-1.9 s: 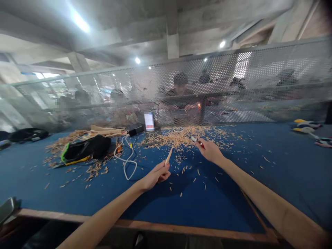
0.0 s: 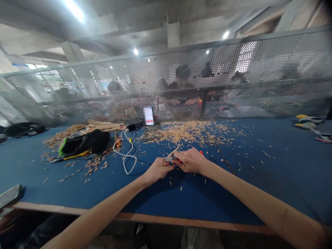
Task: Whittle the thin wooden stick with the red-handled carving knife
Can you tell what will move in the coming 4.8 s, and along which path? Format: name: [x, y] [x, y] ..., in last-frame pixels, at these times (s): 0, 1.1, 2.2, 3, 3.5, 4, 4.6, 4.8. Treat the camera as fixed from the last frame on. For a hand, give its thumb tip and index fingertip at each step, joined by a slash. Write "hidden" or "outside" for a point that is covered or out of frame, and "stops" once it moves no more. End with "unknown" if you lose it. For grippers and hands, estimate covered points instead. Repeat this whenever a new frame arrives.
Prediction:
red-handled carving knife: [179, 160] [194, 144] [173, 165] [177, 162] stops
left hand: [179, 166]/[166, 167] [172, 164]/[163, 172] [169, 170]/[163, 168] [168, 169]/[161, 168] [168, 168]/[163, 167] [170, 168]/[165, 168] [173, 164]/[167, 169] [171, 163]/[170, 170]
right hand: [174, 161]/[176, 157] [189, 143]/[193, 148] [168, 164]/[171, 164] [170, 164]/[174, 163] [171, 163]/[175, 160] stops

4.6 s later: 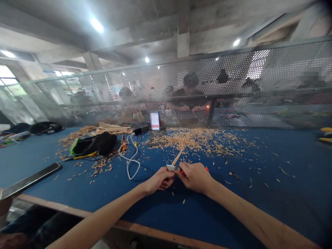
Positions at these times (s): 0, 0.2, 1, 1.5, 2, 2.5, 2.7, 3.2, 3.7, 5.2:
thin wooden stick: [175, 160] [176, 161] [175, 162] [178, 163] [179, 163] [179, 169] [180, 168] [179, 159] [175, 163] [181, 162]
red-handled carving knife: [183, 170] [182, 170] [201, 153] [183, 173] [185, 173] [194, 165] [191, 166] [189, 166] [189, 163] [190, 166]
left hand: [177, 174]/[171, 178] [174, 173]/[173, 179] [174, 170]/[168, 179] [177, 172]/[165, 181] [178, 172]/[175, 181] [182, 179]/[173, 186] [180, 172]/[178, 178] [180, 159]/[176, 171] [175, 158]/[172, 169] [186, 168]/[180, 177]
right hand: [176, 171]/[180, 171] [176, 171]/[181, 171] [195, 152]/[196, 158] [177, 173]/[181, 172] [179, 174]/[182, 172] [181, 163]/[190, 168] [181, 166]/[186, 169] [185, 166]/[185, 165] [184, 161]/[185, 162] [183, 165]/[183, 166]

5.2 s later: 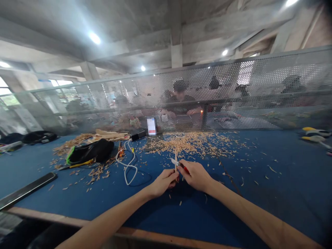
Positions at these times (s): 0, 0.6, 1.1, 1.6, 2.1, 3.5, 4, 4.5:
thin wooden stick: [176, 165] [177, 164] [176, 163] [178, 163] [181, 172] [174, 165] [173, 164] [175, 166]
red-handled carving knife: [185, 169] [184, 169] [183, 171] [186, 170] [204, 153] [212, 147] [184, 174] [185, 173]
left hand: [180, 170]/[176, 179] [183, 172]/[178, 177] [179, 171]/[177, 177] [179, 173]/[177, 180] [180, 178]/[178, 186] [177, 171]/[175, 176] [178, 174]/[174, 178] [178, 174]/[175, 178]
right hand: [179, 168]/[178, 169] [179, 167]/[179, 168] [178, 171]/[177, 169] [181, 172]/[180, 171] [199, 154]/[199, 153] [207, 147]/[206, 148] [177, 176]/[178, 176] [180, 174]/[181, 173]

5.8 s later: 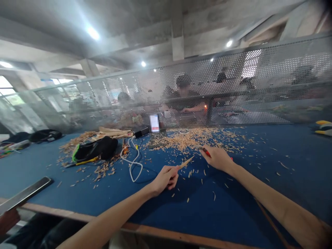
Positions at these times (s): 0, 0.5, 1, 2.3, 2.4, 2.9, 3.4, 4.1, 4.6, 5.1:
thin wooden stick: [183, 165] [178, 162] [176, 161] [178, 161] [179, 162] [182, 167] [180, 162] [180, 167] [181, 167] [178, 162]
red-handled carving knife: [207, 153] [203, 156] [186, 172] [185, 172] [186, 172] [227, 144] [209, 160] [209, 160] [209, 160] [201, 163]
left hand: [181, 165]/[172, 178] [179, 162]/[175, 170] [188, 181]/[181, 175] [179, 170]/[177, 176] [179, 170]/[178, 177] [183, 172]/[175, 183] [178, 164]/[171, 178] [181, 169]/[172, 178] [181, 173]/[174, 179] unknown
right hand: [202, 151]/[203, 151] [198, 154]/[199, 155] [179, 171]/[181, 172] [180, 171]/[181, 172] [181, 172]/[182, 172] [220, 141]/[221, 143] [190, 153]/[186, 154] [189, 152]/[191, 159] [191, 149]/[196, 159] [196, 164]/[199, 162]

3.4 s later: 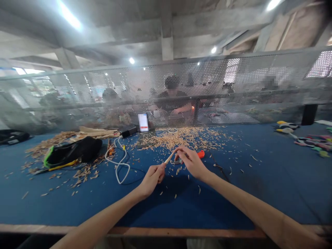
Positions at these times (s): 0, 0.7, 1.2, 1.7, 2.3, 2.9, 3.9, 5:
thin wooden stick: [168, 160] [168, 165] [169, 166] [166, 160] [162, 154] [166, 155] [165, 151] [170, 156]
red-handled carving knife: [194, 157] [194, 157] [194, 157] [188, 160] [183, 157] [179, 163] [175, 161] [181, 160]
left hand: [166, 162]/[159, 177] [169, 167]/[160, 177] [168, 171]/[162, 177] unknown
right hand: [177, 152]/[174, 153] [177, 150]/[178, 157] [179, 148]/[183, 156] [183, 162]/[186, 160] [177, 156]/[176, 157] [172, 164]/[177, 165] [170, 161]/[173, 163] [176, 162]/[178, 159]

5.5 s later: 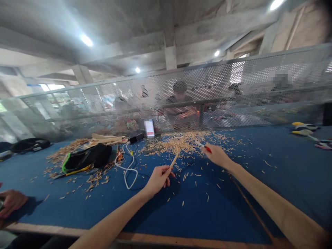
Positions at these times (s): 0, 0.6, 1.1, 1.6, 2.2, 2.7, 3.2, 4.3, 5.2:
thin wooden stick: [173, 162] [174, 169] [176, 164] [178, 163] [179, 168] [178, 167] [172, 165] [176, 166] [173, 165]
red-handled carving knife: [207, 149] [187, 163] [192, 158] [184, 170] [188, 169] [188, 166] [184, 172] [186, 172] [183, 173]
left hand: [175, 168]/[175, 171] [177, 171]/[177, 176] [179, 169]/[177, 170] [186, 178]/[180, 178] [184, 180]/[174, 179] [179, 172]/[178, 176] [179, 174]/[174, 178] [177, 176]/[173, 179] [180, 172]/[176, 173]
right hand: [202, 148]/[204, 153] [187, 162]/[187, 162] [186, 158]/[188, 158] [178, 173]/[180, 172] [177, 171]/[184, 174] [180, 164]/[179, 167] [177, 172]/[179, 175] [179, 174]/[181, 176] [178, 174]/[175, 169]

